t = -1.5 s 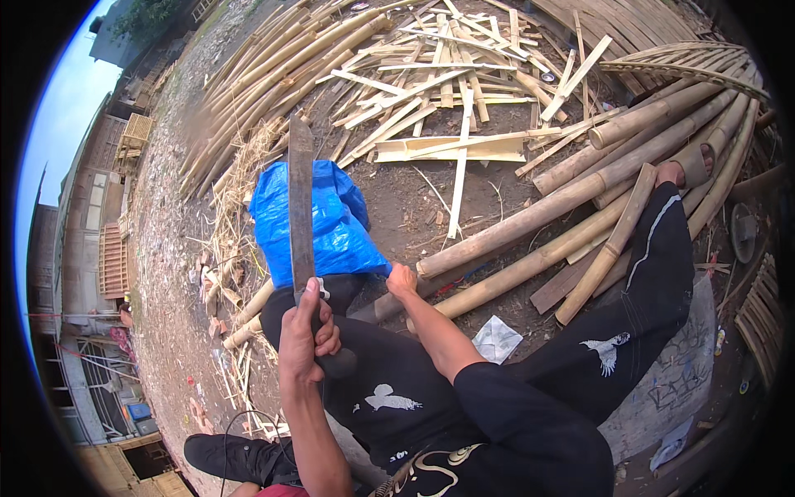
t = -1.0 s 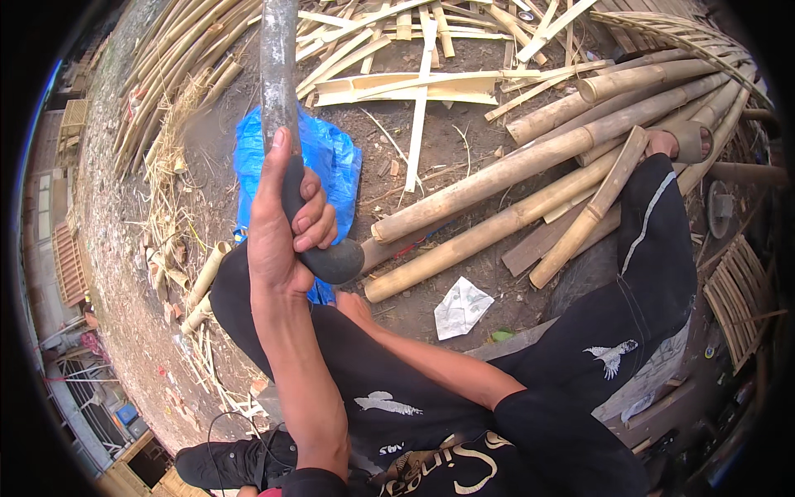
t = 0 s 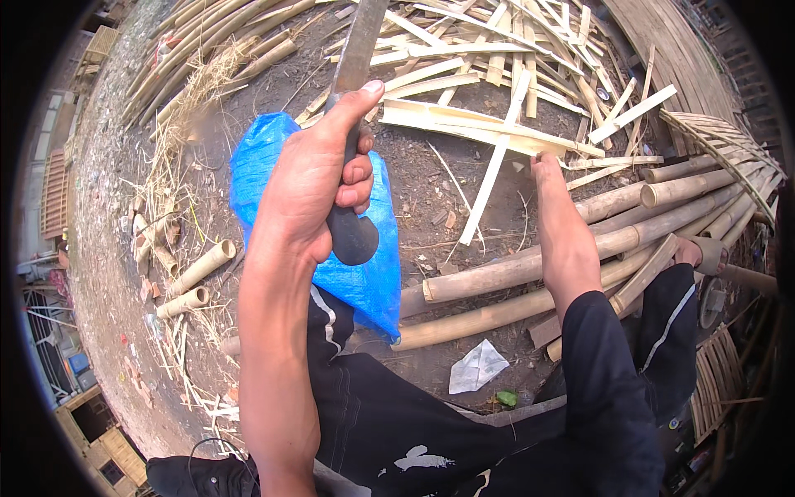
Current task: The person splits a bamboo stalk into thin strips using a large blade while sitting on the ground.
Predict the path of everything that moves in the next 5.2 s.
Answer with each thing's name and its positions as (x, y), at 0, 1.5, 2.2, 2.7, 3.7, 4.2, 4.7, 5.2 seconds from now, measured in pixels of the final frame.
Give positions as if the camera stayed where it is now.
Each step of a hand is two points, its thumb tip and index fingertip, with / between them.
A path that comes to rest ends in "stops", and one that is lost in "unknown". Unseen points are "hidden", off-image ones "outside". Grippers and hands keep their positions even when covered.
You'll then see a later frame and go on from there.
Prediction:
machete with black handle: (353, 81) (490, 48) (652, 166) (626, 170) (614, 166) (634, 201) (623, 198) (632, 207)
wide split bamboo half: (475, 129) (593, 157) (610, 136) (611, 149) (681, 299) (678, 265) (670, 298) (673, 323)
short bamboo piece with middle node: (634, 286) (634, 286) (634, 286) (634, 286) (623, 288) hidden hidden (749, 244)
left hand: (383, 83)/(366, 138) (510, 115)/(470, 165) (648, 226)/(595, 268) (619, 219)/(577, 249) (604, 219)/(556, 240) (621, 248)/(576, 264) (579, 254)/(537, 249) (567, 260)/(532, 255)
right hand: (543, 149)/(544, 149) (612, 128)/(615, 123) (600, 127)/(605, 123) (605, 143)/(618, 134) (573, 310)/(600, 320) unknown

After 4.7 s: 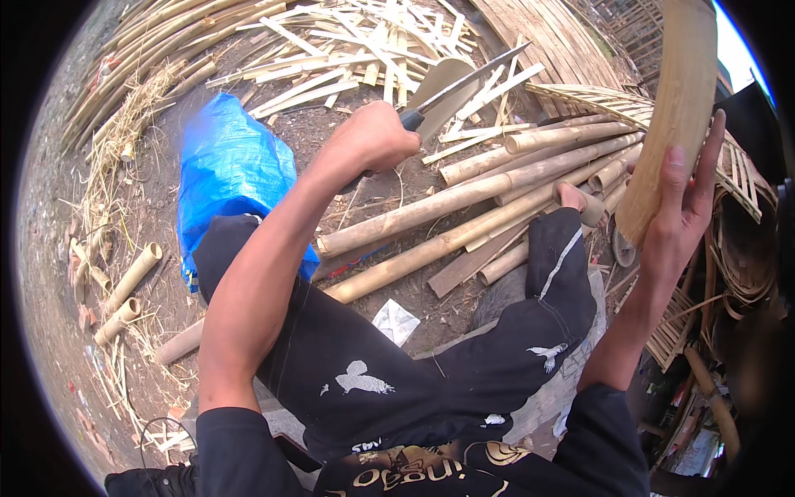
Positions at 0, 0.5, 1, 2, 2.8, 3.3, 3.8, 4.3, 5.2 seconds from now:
machete with black handle: (435, 99) (439, 100) (430, 100) (382, 100) (396, 107) (399, 103) (398, 113) (369, 134) (397, 184)
wide split bamboo half: (437, 99) (439, 103) (426, 114) (408, 111) (418, 113) (415, 108) (415, 110) (411, 157) hidden
short bamboo piece with middle node: (677, 106) (571, 104) (523, 119) (500, 111) (520, 144) (721, 221) (664, 155) (513, 228) (495, 243)
left hand: (411, 142)/(383, 150) (398, 142)/(377, 151) (371, 134)/(362, 143) (323, 130)/(309, 127) (331, 133)/(318, 133) (329, 134)/(315, 135) (337, 142)/(325, 142) (345, 144)/(335, 141) (422, 197)/(398, 155)
right hand: (674, 146)/(709, 117) (574, 183)/(608, 137) (526, 211)/(551, 163) (503, 201)/(530, 138) (523, 233)/(522, 178) (672, 165)/(753, 191) (625, 200)/(674, 150) (486, 234)/(516, 182) (461, 236)/(495, 186)

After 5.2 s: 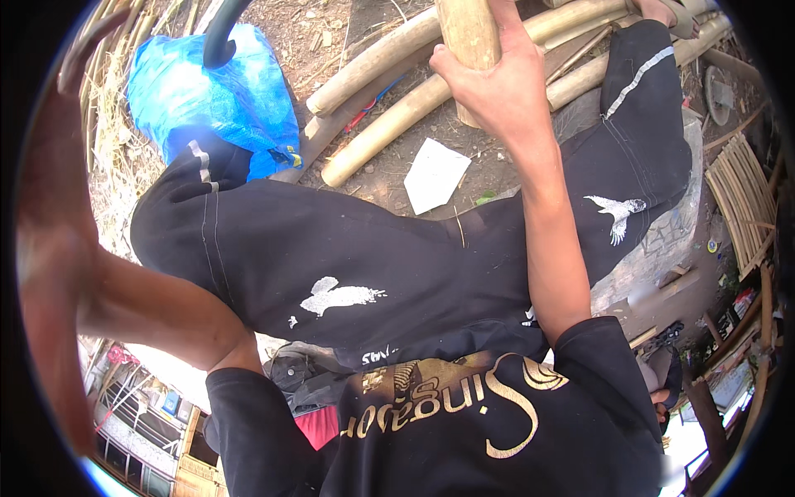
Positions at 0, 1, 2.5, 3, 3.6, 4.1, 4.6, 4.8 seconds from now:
machete with black handle: (224, 25) (224, 25) outside outside outside outside outside outside
short bamboo piece with middle node: (470, 35) outside hidden hidden outside outside hidden outside
right hand: (450, 42)/outside (422, 55)/outside unknown

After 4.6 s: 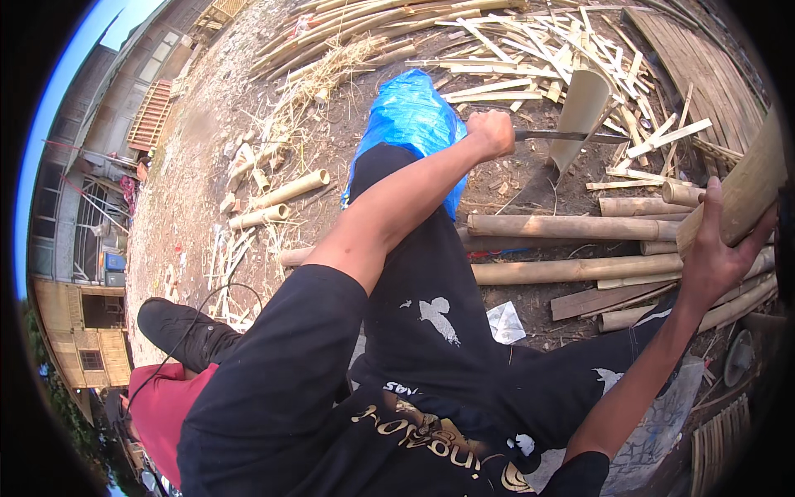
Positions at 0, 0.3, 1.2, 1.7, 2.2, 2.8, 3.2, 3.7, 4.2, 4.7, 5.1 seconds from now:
machete with black handle: (549, 134) (559, 135) (559, 147) (548, 151) (548, 144) (542, 142) (540, 149) (550, 148) stops
wide split bamboo half: (579, 118) (595, 115) (590, 118) (570, 113) (564, 78) (546, 100) (551, 101) (570, 103) (573, 101) (554, 91) (550, 91)
short bamboo piece with middle node: (748, 186) (622, 152) (632, 154) (597, 152) (656, 75) (675, 111) (613, 169) (596, 167) (738, 146) (653, 191) (635, 267)
left hand: (503, 140)/(500, 137) (517, 140)/(515, 135) (513, 154)/(508, 152) (510, 147)/(502, 144) (502, 143)/(493, 139) (497, 151)/(489, 146) (497, 155)/(490, 152) (509, 151)/(503, 148) (509, 159)/(506, 157) (516, 167)/(510, 160) (522, 173)/(513, 167)
right hand: (703, 187)/(762, 179) (600, 236)/(629, 195) (611, 228)/(643, 188) (594, 234)/(614, 191) (623, 178)/(674, 149) (647, 180)/(704, 157) (598, 238)/(630, 207) (587, 234)/(614, 196) (671, 156)/(722, 148) (615, 262)/(651, 229) (678, 376)/(719, 370)

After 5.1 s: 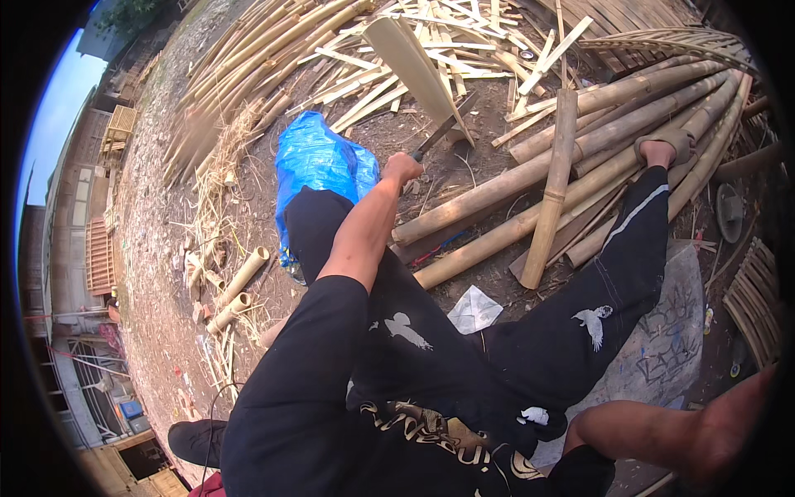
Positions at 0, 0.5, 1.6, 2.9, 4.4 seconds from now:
machete with black handle: (437, 134) (447, 125) (441, 124) (497, 336) (440, 116)
wide split bamboo half: (416, 75) (434, 63) (451, 101) (533, 326) (450, 45)
left hand: (422, 166)/(413, 164) (418, 157)/(410, 163) (420, 161)/(414, 169) (517, 349)/(473, 338) (413, 143)/(406, 143)

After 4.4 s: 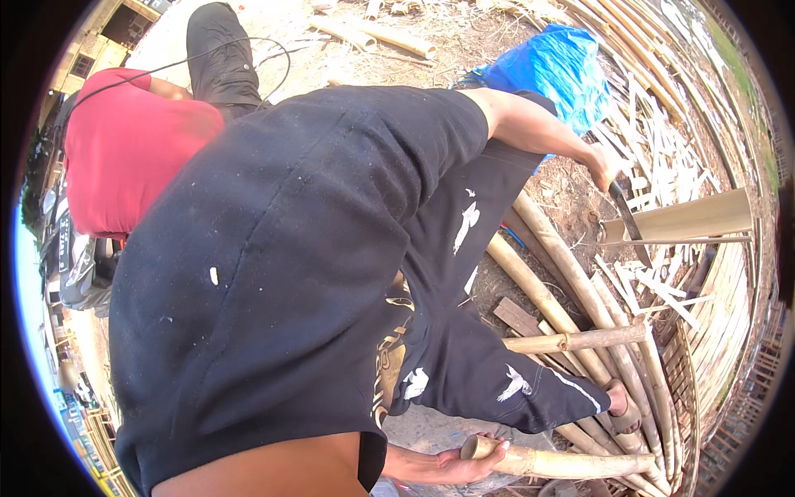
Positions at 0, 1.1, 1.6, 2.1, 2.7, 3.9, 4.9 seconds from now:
machete with black handle: (626, 214) (593, 215) (590, 235) (591, 230) (582, 215) (584, 222) (587, 219)
wide split bamboo half: (681, 219) (616, 231) (648, 245) (648, 231) (622, 222) (641, 233) (609, 226)
short bamboo piece with middle node: (574, 340) (574, 340) (574, 340) (574, 340) (574, 340) (567, 286) (598, 372)
short yellow bamboo tube: (559, 462) (639, 318) stops
left hand: (601, 193)/(598, 186) (573, 181)/(569, 171) (567, 193)/(565, 188) (568, 193)/(565, 187) (558, 186)/(554, 179) (562, 195)/(559, 188) (562, 191)/(559, 183)

